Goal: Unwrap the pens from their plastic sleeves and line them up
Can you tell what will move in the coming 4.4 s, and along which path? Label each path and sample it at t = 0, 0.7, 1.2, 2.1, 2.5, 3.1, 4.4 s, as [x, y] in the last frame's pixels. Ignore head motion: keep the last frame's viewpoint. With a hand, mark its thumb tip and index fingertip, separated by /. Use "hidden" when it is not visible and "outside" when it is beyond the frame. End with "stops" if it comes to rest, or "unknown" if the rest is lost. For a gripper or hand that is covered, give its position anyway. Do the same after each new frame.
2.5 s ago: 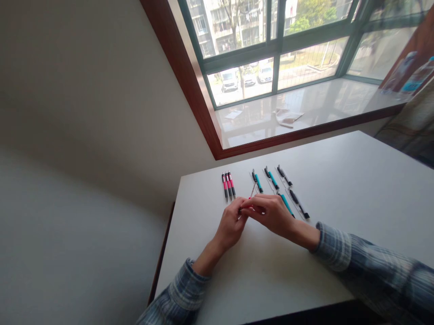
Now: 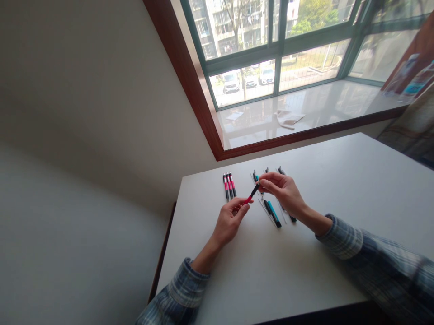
black pen top with clip: [255, 190] [254, 194] [252, 195] [264, 205] stops
left hand: [251, 203]/[255, 202] [247, 204]/[250, 193] [240, 202]/[249, 193] [249, 210]/[258, 205] [249, 211]/[254, 207] stops
right hand: [261, 183]/[258, 181] [256, 189]/[262, 193] [255, 193]/[256, 189] [270, 208]/[267, 206] [268, 209]/[268, 206] stops

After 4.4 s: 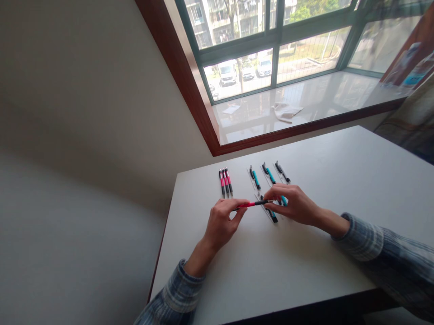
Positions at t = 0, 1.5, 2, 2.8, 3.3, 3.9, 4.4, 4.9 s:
pink pen barrel with black grip: [246, 205] [246, 205] [247, 205] [252, 219] [244, 208] [229, 216] [211, 196] [241, 183]
black pen top with clip: [261, 202] [260, 202] [260, 205] [267, 205] [233, 207] [222, 195] [200, 188] [236, 171]
left hand: [247, 208]/[251, 204] [247, 208]/[250, 204] [248, 208]/[251, 206] [246, 231]/[257, 221] [230, 205]/[244, 209] [215, 184]/[226, 196] [188, 185]/[203, 182] [211, 199]/[215, 195]
right hand: [267, 206]/[268, 204] [265, 208]/[266, 204] [264, 209]/[271, 211] [270, 205]/[266, 204] [266, 216]/[260, 213] [231, 224]/[236, 221] [218, 204]/[217, 204] [237, 185]/[238, 179]

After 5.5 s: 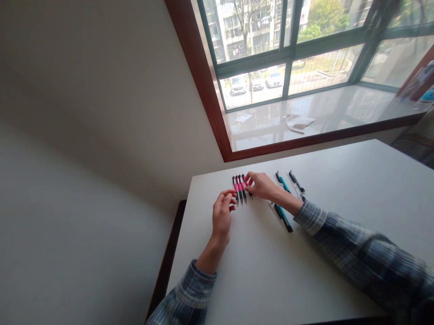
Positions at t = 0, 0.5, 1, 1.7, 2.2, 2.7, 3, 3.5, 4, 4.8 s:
left hand: [232, 195]/[236, 194] [232, 195]/[236, 194] [231, 196]/[235, 194] [231, 193]/[229, 184] [231, 189]/[230, 182] [242, 189]/[245, 183] [256, 182]/[255, 176] [258, 182]/[259, 178] [259, 176]/[260, 174] [270, 181]/[274, 174]
right hand: [247, 187]/[245, 182] [247, 188]/[244, 183] [248, 186]/[246, 180] [265, 175]/[263, 175] [262, 176]/[262, 176] unknown

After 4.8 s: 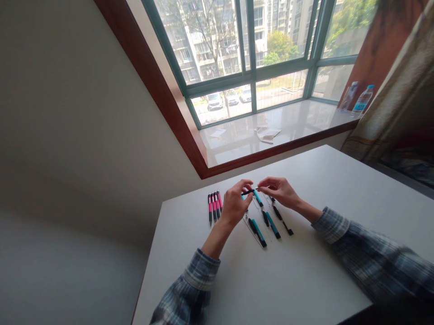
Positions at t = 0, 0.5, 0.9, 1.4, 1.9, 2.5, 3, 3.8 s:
black pen top with clip: [248, 191] [248, 193] [249, 193] [249, 193] [250, 194] [247, 187] [213, 201] hidden
left hand: [252, 194]/[255, 185] [253, 194]/[256, 183] [254, 194]/[257, 184] [254, 194]/[258, 184] [256, 196]/[259, 186] [249, 186]/[244, 176] [221, 202]/[221, 192] [238, 212]/[239, 206]
right hand: [259, 189]/[257, 188] [258, 190]/[256, 191] [258, 190]/[258, 192] [258, 191]/[259, 196] [257, 195]/[259, 197] [257, 194]/[260, 201] [259, 194]/[262, 197] [249, 196]/[240, 195]

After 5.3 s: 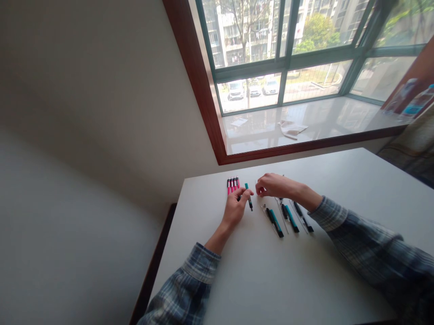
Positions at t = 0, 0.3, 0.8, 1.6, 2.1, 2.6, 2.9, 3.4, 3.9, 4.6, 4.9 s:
left hand: [250, 190]/[253, 196] [252, 192]/[255, 199] [259, 198]/[260, 203] [250, 198]/[253, 201] [252, 198]/[255, 202] [252, 199]/[254, 202] [252, 198]/[254, 201] [252, 197]/[253, 201] [254, 195]/[255, 198] [257, 196]/[256, 195] [257, 199]/[256, 201]
right hand: [262, 193]/[259, 196] [261, 187]/[260, 190] [255, 186]/[253, 187] [265, 177]/[263, 179] [269, 182]/[267, 182] [266, 183]/[260, 185] [264, 186]/[262, 188] [261, 189]/[255, 189] [260, 188]/[260, 192] stops

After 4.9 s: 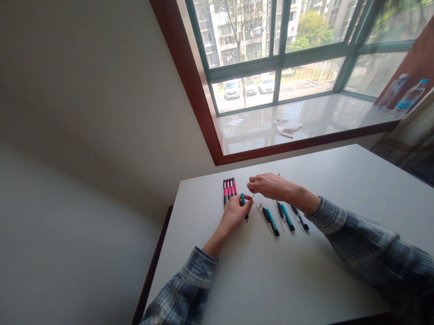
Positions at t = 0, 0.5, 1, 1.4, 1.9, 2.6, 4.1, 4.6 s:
thin pen refill: [252, 196] [251, 190] [250, 189] [250, 190] [250, 189] [247, 189] [243, 190] [245, 183]
right hand: [257, 189]/[257, 194] [254, 169]/[252, 167] [253, 178]/[250, 173] [251, 182]/[248, 175] [252, 179]/[248, 171] [248, 191]/[243, 184] [245, 194]/[238, 187] [245, 187]/[241, 181]

